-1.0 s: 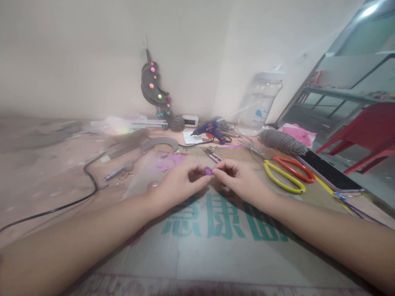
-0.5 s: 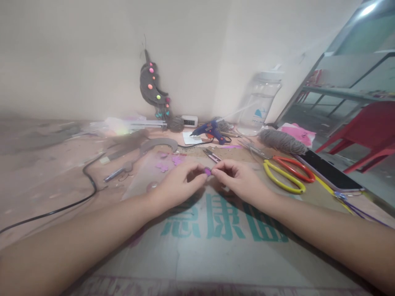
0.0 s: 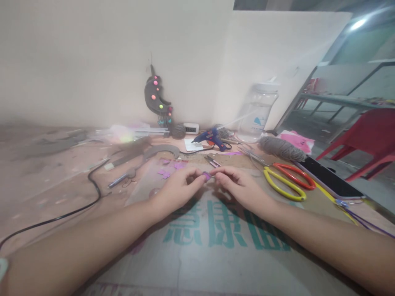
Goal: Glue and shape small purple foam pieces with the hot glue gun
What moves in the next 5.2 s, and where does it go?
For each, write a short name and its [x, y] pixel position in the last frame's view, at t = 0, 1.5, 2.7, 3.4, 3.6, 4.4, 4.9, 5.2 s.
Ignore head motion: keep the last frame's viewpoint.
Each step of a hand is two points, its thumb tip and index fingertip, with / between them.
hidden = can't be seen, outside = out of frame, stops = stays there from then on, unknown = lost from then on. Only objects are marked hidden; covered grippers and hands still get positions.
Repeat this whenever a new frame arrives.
right hand: [214, 176]/[210, 179] [209, 187]/[212, 171] [214, 178]/[213, 184] [217, 172]/[212, 178] [212, 180]/[210, 174] [215, 174]/[216, 185] [211, 182]/[209, 183] [212, 180]/[211, 183]

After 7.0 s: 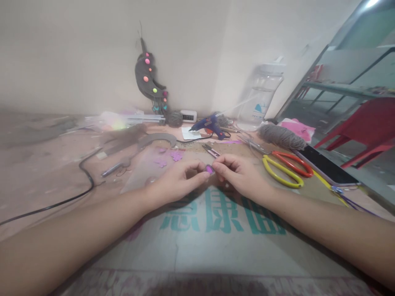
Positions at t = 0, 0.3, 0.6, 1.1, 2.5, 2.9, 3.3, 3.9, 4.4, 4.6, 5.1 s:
small purple foam piece with yarn: [210, 169] [206, 164] [207, 166] [209, 167] [205, 164] [205, 164] [205, 163] [205, 163] [205, 163] [205, 163] [200, 158]
blue hot glue gun: [208, 123] [208, 123] [208, 123] [208, 123] [208, 123] [208, 123] [208, 123] [208, 123] [214, 115] [222, 112] [248, 153]
left hand: [210, 174]/[204, 182] [208, 168]/[201, 177] [207, 170]/[203, 177] [210, 172]/[207, 179] [206, 164]/[201, 172] [205, 162]/[201, 171] [205, 163]/[202, 171] [205, 162]/[202, 170] [205, 163]/[202, 170] [206, 163]/[202, 170] [200, 158]/[198, 165]
right hand: [212, 165]/[218, 174] [218, 155]/[212, 154] [208, 173]/[205, 163] [211, 166]/[214, 174] [212, 166]/[213, 171] [212, 168]/[212, 172] [221, 153]/[219, 150] [214, 136]/[216, 127] [215, 128]/[216, 126] [219, 127]/[221, 132] [236, 164]/[234, 166]

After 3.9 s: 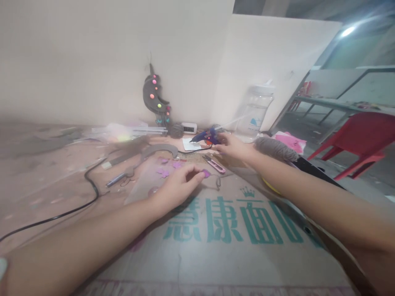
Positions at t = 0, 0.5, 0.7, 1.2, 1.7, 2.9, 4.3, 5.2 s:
blue hot glue gun: [209, 136] [214, 129] [221, 128] [244, 166] [241, 174] [240, 175] [241, 174] [253, 154]
right hand: [214, 147]/[215, 138] [214, 140]/[215, 138] [218, 139]/[220, 144] [235, 175]/[233, 177] [232, 179]/[230, 181] [232, 179]/[234, 182] [232, 179]/[235, 181] [244, 157]/[239, 171]

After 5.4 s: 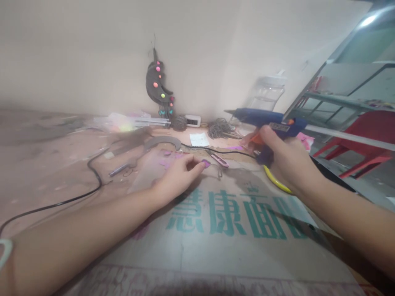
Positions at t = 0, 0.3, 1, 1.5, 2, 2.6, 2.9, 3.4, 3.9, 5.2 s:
small purple foam piece with yarn: [206, 164] [206, 164] [207, 164] [207, 165] [208, 167] [208, 167] [209, 169] stops
blue hot glue gun: [268, 124] [226, 125] [214, 131] stops
left hand: [207, 163]/[202, 170] [207, 164]/[204, 171] [208, 165]/[204, 171] [206, 165]/[203, 172] [209, 167]/[205, 175] [209, 167]/[204, 174] [210, 169]/[206, 175] [211, 169]/[207, 177] [214, 174]/[209, 179] [214, 169]/[208, 178]
right hand: [262, 126]/[248, 141] [220, 130]/[222, 132] [223, 139]/[223, 135] [214, 176]/[213, 161] [219, 167]/[218, 172] [219, 168]/[218, 171] [218, 168]/[219, 173] [216, 169]/[216, 175] stops

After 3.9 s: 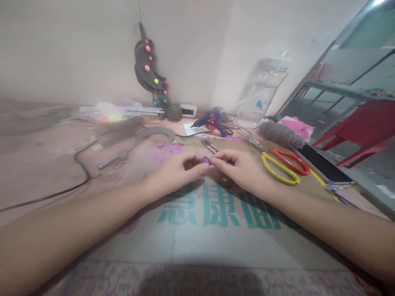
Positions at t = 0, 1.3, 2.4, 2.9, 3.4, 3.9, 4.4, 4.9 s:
small purple foam piece with yarn: [206, 161] [207, 160] [201, 155] [202, 155] [202, 156] [202, 156] [205, 159] [207, 163]
left hand: [208, 165]/[204, 170] [208, 160]/[203, 169] [204, 155]/[196, 165] [204, 156]/[196, 166] [205, 156]/[196, 166] [205, 156]/[196, 166] [207, 160]/[201, 169] [206, 160]/[202, 170]
right hand: [209, 160]/[211, 167] [210, 160]/[211, 168] [222, 159]/[215, 165] [214, 163]/[218, 166] [215, 165]/[214, 165] [217, 161]/[218, 173] [210, 161]/[206, 162] [209, 164]/[211, 171]

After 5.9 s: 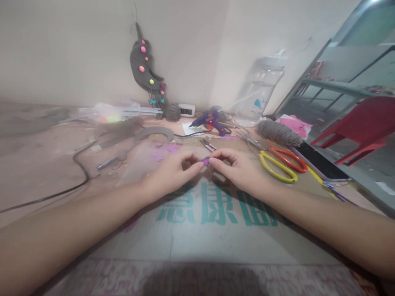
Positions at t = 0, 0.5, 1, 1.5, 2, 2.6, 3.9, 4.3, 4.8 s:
small purple foam piece with yarn: [206, 162] [204, 162] [203, 158] [201, 155] [197, 151] [198, 152] [199, 153] [198, 152] [202, 156]
pink thread snips: [209, 145] [209, 145] [210, 147] [220, 138] [219, 145] [213, 154] [213, 156] [220, 140] [215, 151]
left hand: [204, 163]/[201, 170] [204, 162]/[202, 166] [203, 159]/[201, 163] [201, 156]/[200, 160] [199, 150]/[195, 158] [201, 151]/[194, 162] [201, 152]/[195, 163] [201, 151]/[195, 161] [204, 155]/[198, 164]
right hand: [208, 160]/[209, 165] [217, 151]/[213, 143] [218, 151]/[211, 145] [232, 139]/[223, 135] [220, 153]/[221, 142] [216, 161]/[215, 151] [215, 161]/[214, 154] [224, 144]/[217, 135] [219, 144]/[217, 149]

